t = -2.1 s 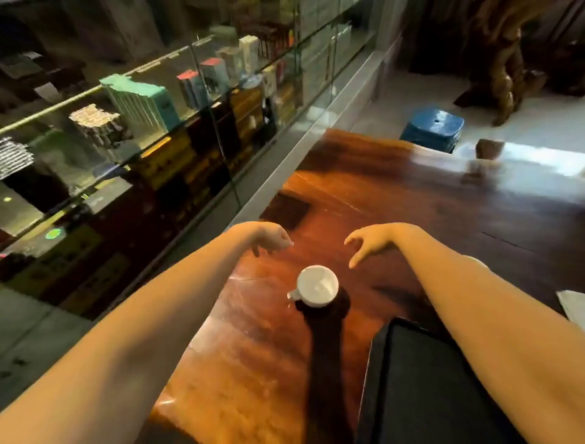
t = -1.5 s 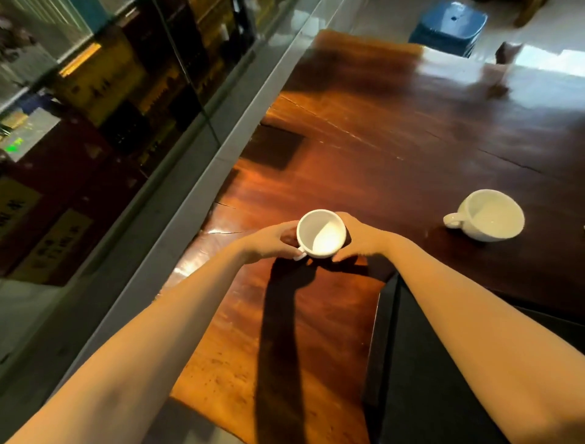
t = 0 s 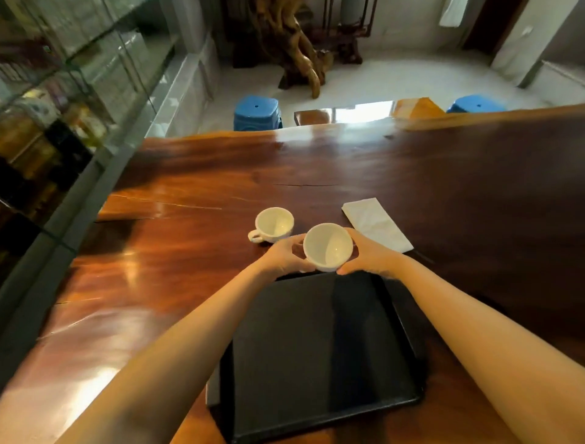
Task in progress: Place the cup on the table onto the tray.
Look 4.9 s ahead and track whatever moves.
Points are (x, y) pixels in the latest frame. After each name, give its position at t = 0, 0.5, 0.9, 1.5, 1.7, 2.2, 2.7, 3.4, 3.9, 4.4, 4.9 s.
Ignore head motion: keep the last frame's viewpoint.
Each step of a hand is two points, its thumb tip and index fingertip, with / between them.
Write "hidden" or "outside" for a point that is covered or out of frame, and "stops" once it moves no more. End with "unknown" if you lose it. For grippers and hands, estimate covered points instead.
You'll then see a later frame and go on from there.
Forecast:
small white cup: (327, 246) (357, 281) stops
large white cup: (273, 225) (273, 225) (273, 225) (273, 225) (273, 225) (273, 225) (274, 221) (271, 215) (273, 240) (277, 291) (276, 299)
left hand: (319, 267)/(319, 238) (348, 303)/(346, 274) (350, 304)/(341, 275) (306, 275)/(300, 264) (286, 257)/(282, 252) (254, 248)/(250, 240) (267, 239)/(262, 222) (263, 237)/(260, 217) (267, 263)/(260, 240) (269, 314)/(264, 289) (270, 325)/(263, 297)
right hand: (336, 274)/(330, 234) (368, 306)/(362, 269) (368, 304)/(361, 269) (367, 265)/(356, 248) (341, 250)/(330, 234) (304, 241)/(299, 225) (287, 236)/(277, 214) (286, 233)/(270, 208) (291, 262)/(274, 231) (299, 312)/(278, 280) (298, 320)/(278, 287)

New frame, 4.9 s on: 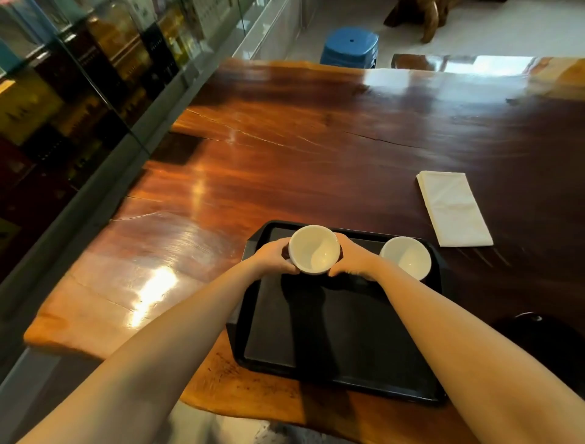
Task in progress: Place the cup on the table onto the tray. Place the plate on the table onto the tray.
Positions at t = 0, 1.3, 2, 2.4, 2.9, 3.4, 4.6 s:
black plate: (539, 345) (539, 345) (539, 345) (541, 361) (537, 353) (529, 310) (309, 317)
left hand: (300, 272)/(302, 243) (438, 222)/(439, 205) (556, 338)/(527, 315) (528, 353)/(499, 327) (509, 345)/(502, 323) (496, 312)/(486, 286) (277, 321)/(275, 307)
right hand: (330, 276)/(319, 238) (508, 249)/(499, 232) outside outside outside/(584, 363) outside/(575, 313) (345, 324)/(338, 311)

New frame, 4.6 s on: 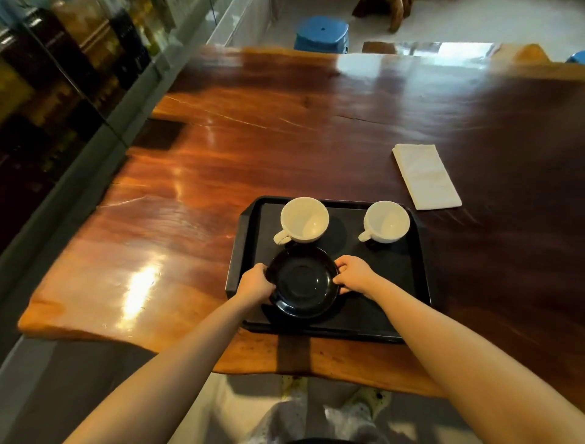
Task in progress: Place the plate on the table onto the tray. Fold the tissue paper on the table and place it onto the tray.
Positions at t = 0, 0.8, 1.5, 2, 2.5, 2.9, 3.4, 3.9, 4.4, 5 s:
white tissue paper: (426, 176) (426, 176) (426, 176) (426, 176) (423, 178) (423, 176) (427, 163) (420, 161) (414, 165) (409, 166)
left hand: (273, 286)/(270, 275) (289, 224)/(276, 231) (423, 160)/(400, 165) (436, 190)/(425, 168) (425, 200)/(413, 172) (429, 216)/(423, 177) (429, 176)/(419, 185) (413, 147)/(407, 155) (408, 151)/(396, 146) (404, 150)/(397, 137)
right hand: (336, 283)/(329, 272) (363, 242)/(360, 239) (469, 169)/(461, 171) (443, 189)/(437, 167) (441, 206)/(437, 179) (445, 204)/(435, 184) (447, 175)/(440, 173) (441, 149)/(441, 150) (427, 158)/(437, 150) (417, 164)/(414, 141)

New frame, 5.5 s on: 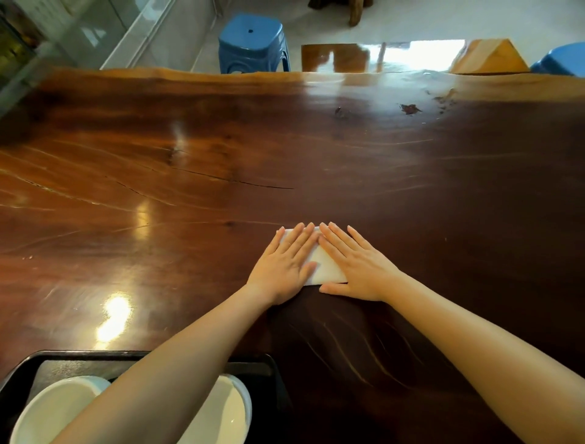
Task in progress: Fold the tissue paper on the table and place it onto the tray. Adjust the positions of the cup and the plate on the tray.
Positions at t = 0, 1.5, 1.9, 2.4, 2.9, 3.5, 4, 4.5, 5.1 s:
small white cup: (222, 414) (222, 414) (222, 414) (222, 414) (222, 414) (222, 414) (222, 414) (222, 414) (211, 417)
white tissue paper: (317, 258) (342, 292) (344, 296) (297, 338) outside outside outside outside outside
left hand: (316, 261)/(316, 229) (319, 280)/(325, 281) (322, 262)/(318, 272) (256, 295)/(260, 304) outside/(71, 443) outside outside outside/(135, 436) (162, 437)/(185, 388)
right hand: (318, 281)/(319, 229) (360, 277)/(365, 267) (373, 268)/(368, 292) (331, 300)/(331, 337) outside outside outside outside/(263, 438) outside/(244, 406)

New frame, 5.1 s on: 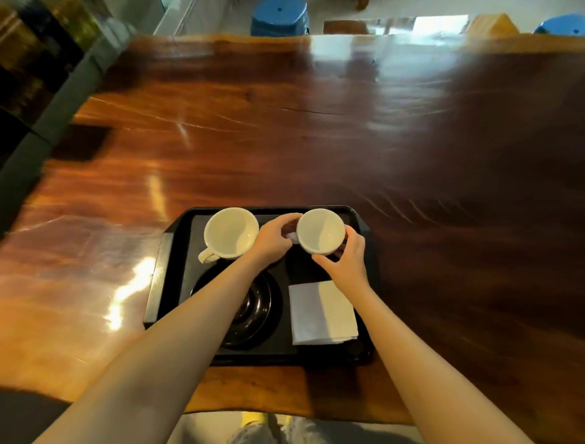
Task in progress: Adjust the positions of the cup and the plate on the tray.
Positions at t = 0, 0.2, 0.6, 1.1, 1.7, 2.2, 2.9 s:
black plate: (249, 308) (249, 308) (249, 308) (249, 308) (249, 308) (249, 308) (228, 303)
white tissue paper: (322, 312) (322, 312) (321, 307) (317, 301) stops
left hand: (292, 241)/(302, 218) (289, 242)/(295, 214) (312, 323)/(304, 287) (302, 317)/(302, 281) (216, 265)/(205, 228) (207, 235)/(222, 210) (196, 287)/(203, 268)
right hand: (312, 257)/(341, 224) (314, 257)/(347, 227) (317, 321)/(336, 276) (312, 311)/(337, 271) (246, 260)/(258, 228) (230, 254)/(257, 232) (257, 278)/(263, 262)

